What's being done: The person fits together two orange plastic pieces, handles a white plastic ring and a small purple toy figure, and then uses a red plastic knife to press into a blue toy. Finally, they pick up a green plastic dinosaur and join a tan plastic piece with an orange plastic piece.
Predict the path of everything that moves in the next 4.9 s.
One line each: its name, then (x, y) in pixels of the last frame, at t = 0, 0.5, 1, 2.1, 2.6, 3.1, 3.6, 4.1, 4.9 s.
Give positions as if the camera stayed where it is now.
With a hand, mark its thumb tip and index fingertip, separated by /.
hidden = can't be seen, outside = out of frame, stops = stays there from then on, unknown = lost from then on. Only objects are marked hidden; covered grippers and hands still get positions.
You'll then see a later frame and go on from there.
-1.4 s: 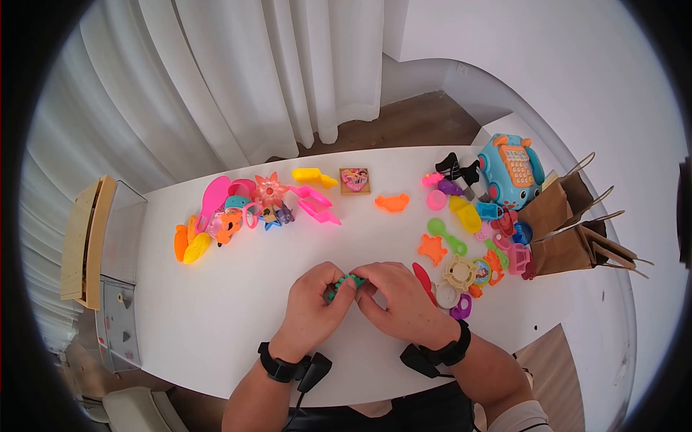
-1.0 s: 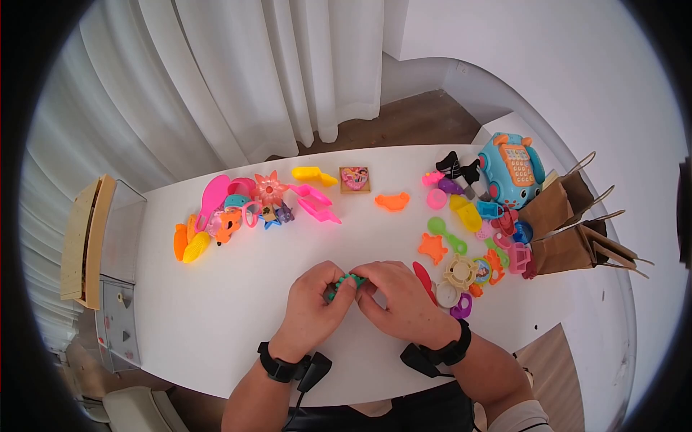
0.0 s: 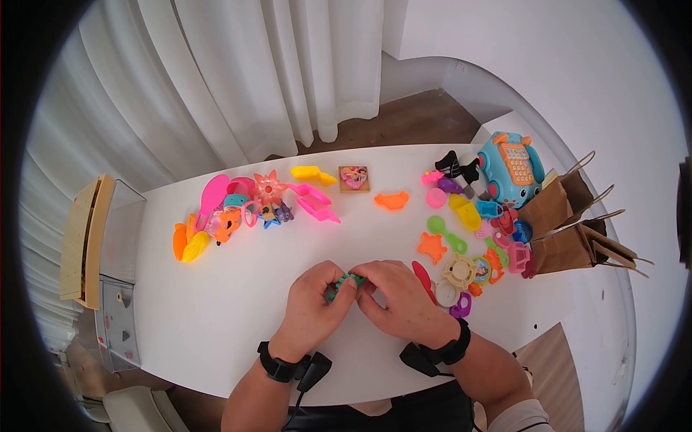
right hand: (362, 296)/(355, 275) (363, 295)/(356, 275) (362, 296)/(355, 275) (363, 295)/(356, 276) (363, 295)/(356, 276) (363, 294)/(356, 276) (363, 295)/(356, 276) (366, 293)/(358, 277) (356, 295)/(359, 290)

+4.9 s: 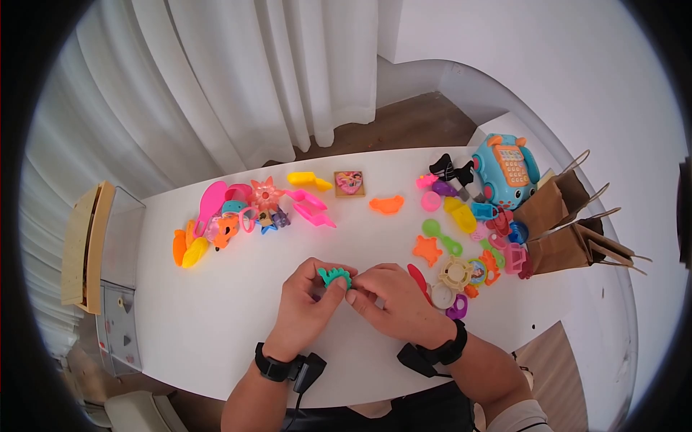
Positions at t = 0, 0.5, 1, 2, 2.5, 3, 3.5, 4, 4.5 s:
teal green plastic dinosaur: (335, 276) (336, 274) (332, 270) (331, 269) (329, 269) (326, 268) (321, 268) (327, 268) (343, 257)
left hand: (344, 280)/(340, 275) (340, 282)/(328, 280) (339, 282)/(330, 281) (338, 277)/(333, 276) (334, 276)/(327, 274) (332, 275)/(327, 273) (334, 276)/(327, 273) (335, 276)/(327, 275) (351, 263)/(348, 257)
right hand: (352, 298)/(355, 293) (365, 282)/(364, 272) (362, 288)/(358, 263) (364, 291)/(359, 266) (360, 296)/(354, 276) (358, 297)/(351, 278) (359, 298)/(351, 280) (358, 297)/(354, 291) (385, 271)/(382, 247)

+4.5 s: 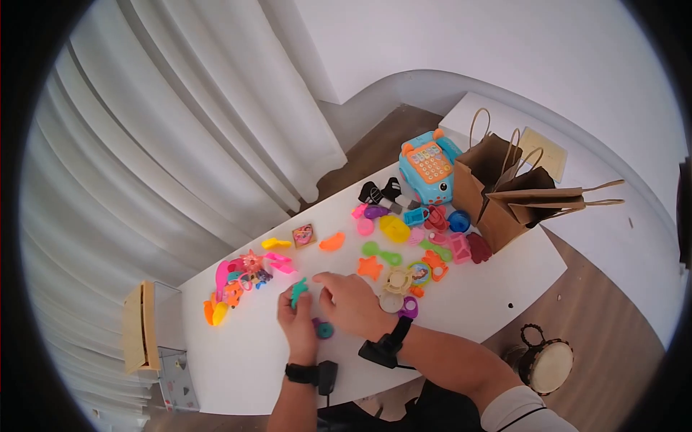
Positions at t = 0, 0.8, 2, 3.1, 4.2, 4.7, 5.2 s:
teal green plastic dinosaur: (298, 291) (271, 321) (271, 295) (268, 289) stops
lime green round picture disc: (419, 273) (419, 273) (419, 273) (419, 273) (419, 273) (419, 273) (407, 265)
left hand: (305, 294)/(304, 290) (281, 325)/(274, 324) (274, 304)/(268, 299) (272, 301)/(260, 293) (288, 315)/(288, 333) (293, 318)/(291, 333) (294, 319)/(293, 333)
right hand: (324, 293)/(315, 277) (326, 290)/(321, 280) (326, 295)/(321, 288) (323, 300)/(319, 294) (434, 278)/(420, 258) (422, 276)/(414, 259) (410, 271)/(410, 262)

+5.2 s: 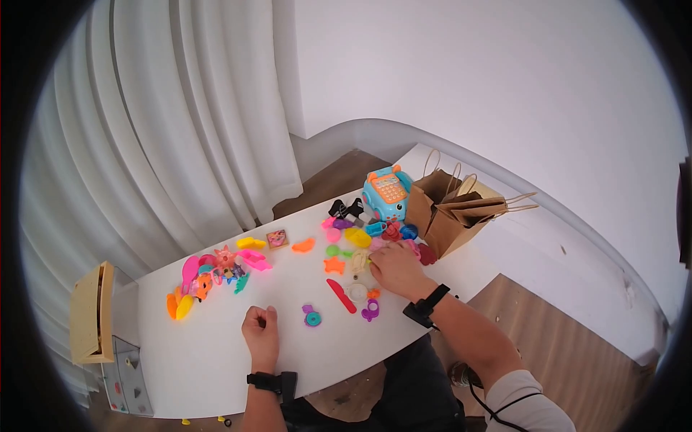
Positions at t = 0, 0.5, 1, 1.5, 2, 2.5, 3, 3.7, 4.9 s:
lime green round picture disc: (371, 264) (336, 272) (275, 286) (283, 286) (288, 287) (292, 289) (289, 291) (302, 289) (302, 289)
orange plastic spinner piece: (391, 265) (391, 265) (391, 265) (391, 265) (391, 265) (391, 265) (388, 263) (373, 263) (276, 282)
tan plastic piece: (359, 265) (359, 265) (359, 265) (351, 256) (347, 260) stops
left hand: (270, 307)/(268, 322) (277, 308)/(275, 320) (278, 291)/(272, 290) (287, 292)/(281, 286) (287, 297)/(282, 290) (290, 299)/(285, 290) (288, 302)/(286, 287) (294, 301)/(288, 285) (279, 286)/(277, 290)
right hand: (373, 268)/(373, 261) (345, 269)/(342, 263) (293, 287)/(291, 281) (348, 257)/(350, 242) (331, 274)/(330, 261) (332, 260)/(332, 254) (383, 265)/(382, 247) (373, 269)/(376, 252) (310, 320)/(307, 312)

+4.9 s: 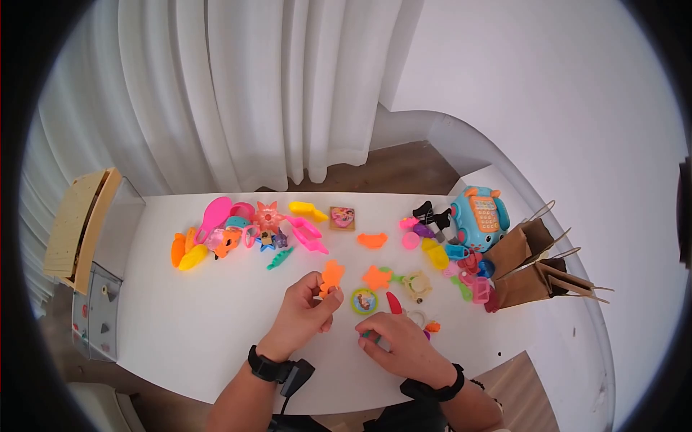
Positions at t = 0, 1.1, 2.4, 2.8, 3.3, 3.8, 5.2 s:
orange plastic spinner piece: (331, 278) (326, 300) (329, 287) (338, 284) (346, 284) (347, 305) (352, 303)
left hand: (339, 291)/(334, 294) (331, 284)/(332, 295) (325, 279)/(335, 303) (332, 290)/(346, 285) (332, 301)/(345, 293) (330, 320)/(349, 296) (335, 327)/(351, 294)
right hand: (362, 344)/(360, 331) (339, 313)/(340, 300) (344, 321)/(336, 299) (348, 316)/(347, 280) (351, 317)/(349, 274) (355, 309)/(360, 263) (354, 309)/(357, 266)

